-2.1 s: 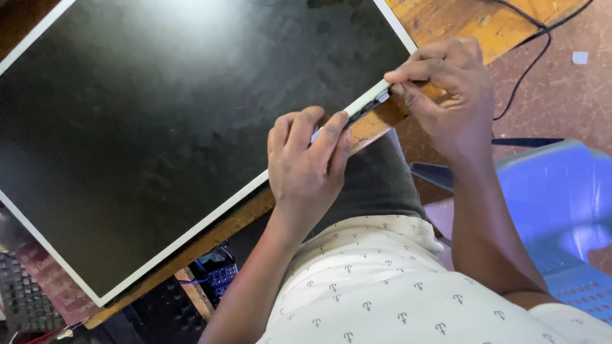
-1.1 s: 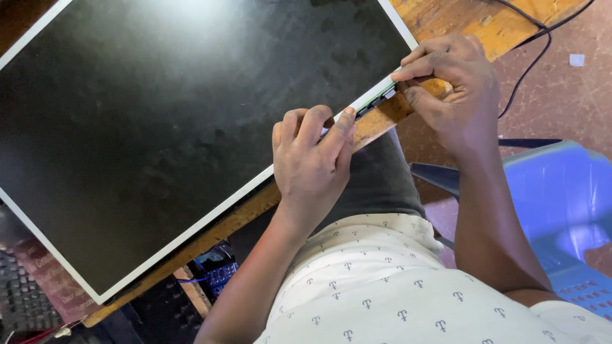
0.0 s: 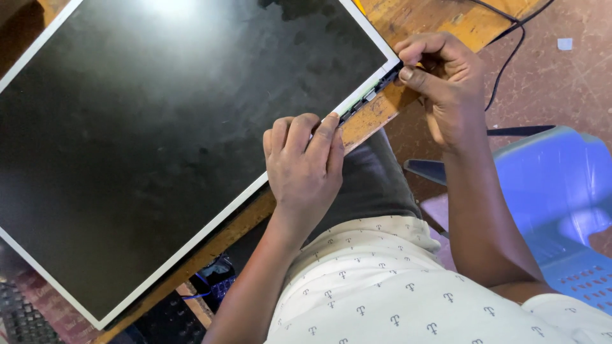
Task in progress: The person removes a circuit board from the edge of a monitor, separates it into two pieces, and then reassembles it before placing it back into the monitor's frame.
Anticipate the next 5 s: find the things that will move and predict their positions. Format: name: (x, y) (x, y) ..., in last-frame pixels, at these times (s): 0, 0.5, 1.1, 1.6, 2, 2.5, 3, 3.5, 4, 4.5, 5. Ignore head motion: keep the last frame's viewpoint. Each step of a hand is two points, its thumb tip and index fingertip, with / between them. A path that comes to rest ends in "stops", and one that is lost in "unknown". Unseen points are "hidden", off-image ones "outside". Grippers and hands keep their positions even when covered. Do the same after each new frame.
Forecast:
left hand: (333, 129)/(335, 119) (340, 124)/(341, 108) (341, 119)/(346, 107) (319, 140)/(331, 116) (316, 136)/(326, 137) (320, 135)/(327, 131) (319, 142)/(324, 133) (316, 140)/(325, 132) (310, 141)/(325, 132) (307, 142)/(325, 132) (306, 144)/(320, 133)
right hand: (399, 70)/(408, 57) (399, 70)/(408, 59) (399, 70)/(408, 59) (386, 74)/(389, 69) (384, 71)/(387, 71) (377, 82)/(381, 71) (379, 82)/(388, 71) (378, 84)/(384, 73) (376, 90)/(383, 82) (377, 88)/(384, 78) (380, 87)/(384, 72)

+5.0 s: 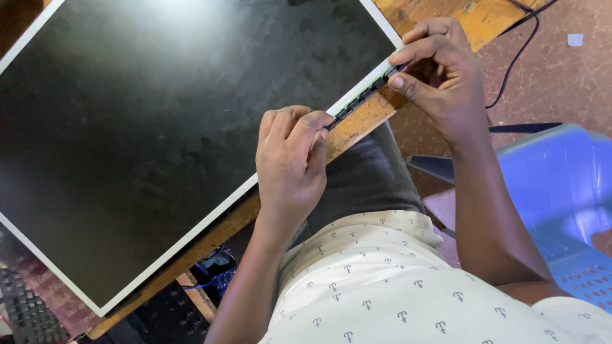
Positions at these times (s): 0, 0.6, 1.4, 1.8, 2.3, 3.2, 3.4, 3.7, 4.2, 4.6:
left hand: (313, 133)/(327, 121) (313, 129)/(326, 123) (328, 128)/(328, 116) (329, 124)/(327, 111) (325, 124)/(326, 111) (327, 122)/(328, 110) (328, 124)/(329, 114) (333, 127)/(334, 115) stops
right hand: (391, 75)/(395, 60) (389, 76)/(395, 57) (387, 75)/(392, 59) (411, 79)/(414, 78) (390, 97)/(382, 95) (376, 115)/(364, 113) (355, 126)/(343, 123) (344, 118)/(341, 125) (352, 116)/(348, 127) (352, 119)/(348, 129)

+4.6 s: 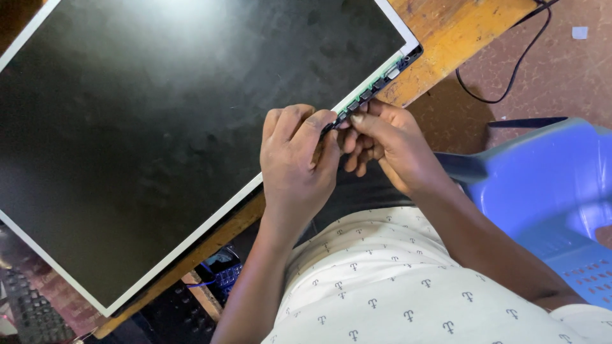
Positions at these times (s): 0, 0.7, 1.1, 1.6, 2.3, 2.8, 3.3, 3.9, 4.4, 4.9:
left hand: (331, 128)/(335, 115) (330, 134)/(341, 115) (330, 132)/(339, 113) (328, 130)/(334, 111) (334, 124)/(342, 109) (323, 127)/(328, 117) (323, 126)/(330, 121) (315, 134)/(322, 130) (322, 131)/(325, 134) (320, 130)/(324, 129)

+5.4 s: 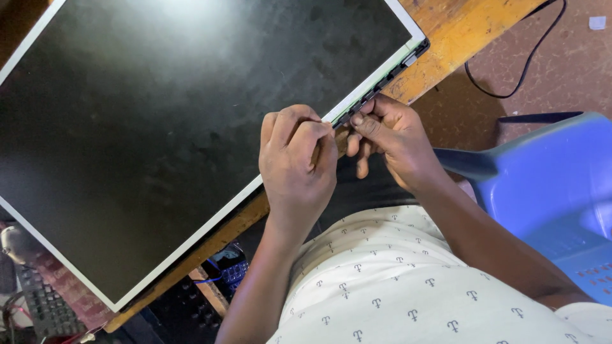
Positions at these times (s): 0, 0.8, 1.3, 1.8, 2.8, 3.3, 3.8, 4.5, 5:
left hand: (323, 126)/(333, 129) (310, 145)/(322, 130) (305, 146)/(316, 132) (309, 140)/(315, 133) (310, 142)/(330, 124) (340, 130)/(336, 116) (330, 123)/(333, 121) (330, 128)/(336, 120) (327, 125)/(334, 124)

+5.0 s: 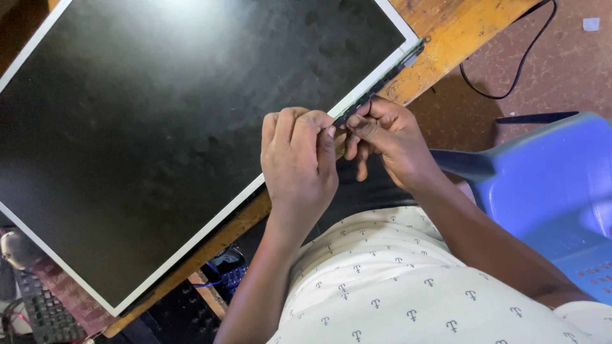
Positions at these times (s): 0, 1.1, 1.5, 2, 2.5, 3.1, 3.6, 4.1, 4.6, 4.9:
narrow green circuit board: (377, 82) (342, 73) (344, 75) (345, 66) (358, 78) (370, 81) (369, 80) (361, 78) (370, 87) (360, 91)
black plastic button strip: (381, 86) (346, 75) (349, 77) (351, 69) (363, 80) (374, 84) (373, 84) (366, 82) (373, 91) (364, 94)
left hand: (324, 125)/(331, 124) (310, 132)/(309, 120) (311, 135)/(312, 122) (311, 127)/(313, 114) (315, 124)/(326, 113) (323, 122)/(334, 116) (321, 125)/(333, 113) (311, 123)/(325, 107) (319, 133)/(331, 118) (333, 121)/(337, 116)
right hand: (351, 120)/(352, 128) (348, 113)/(354, 102) (351, 111)/(361, 103) (372, 108)/(368, 112) (347, 114)/(348, 120) (346, 114)/(347, 125) (346, 113)/(346, 125) (347, 125)/(345, 132) (386, 77)/(370, 74) (375, 81)/(358, 76)

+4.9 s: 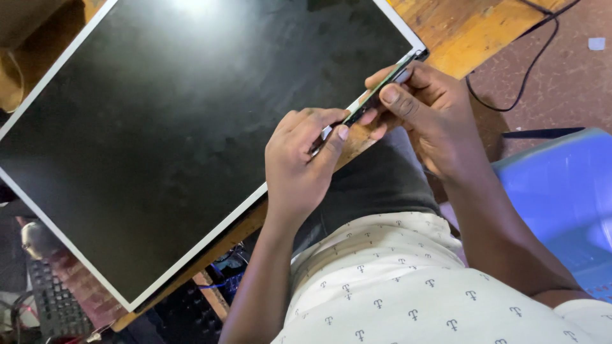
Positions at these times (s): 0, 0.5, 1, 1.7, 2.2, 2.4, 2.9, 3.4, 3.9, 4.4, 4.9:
narrow green circuit board: (369, 99) (362, 90) (360, 91) (360, 89) (334, 90) (330, 90) (293, 92) (283, 105) (272, 130) (309, 174) (336, 181)
black plastic button strip: (373, 102) (369, 100) (371, 95) (372, 94) (342, 90) (344, 89) (386, 97) (376, 140) (367, 146) (384, 115) (385, 100)
left hand: (343, 126)/(347, 121) (334, 124)/(341, 123) (332, 122)/(342, 124) (333, 121)/(343, 125) (327, 118)/(332, 117) (325, 116)/(332, 116) (305, 118)/(296, 120) (295, 114)/(294, 109) (284, 128)/(273, 124) (323, 191)/(320, 162) (338, 184)/(340, 160)
right hand: (383, 90)/(368, 85) (378, 87)/(371, 93) (366, 104)/(364, 106) (358, 113)/(354, 106) (335, 144)/(342, 128) (338, 141)/(340, 125) (363, 138)/(364, 126) (354, 161)/(357, 151) (353, 165)/(349, 156) (369, 135)/(366, 128) (372, 133)/(368, 125)

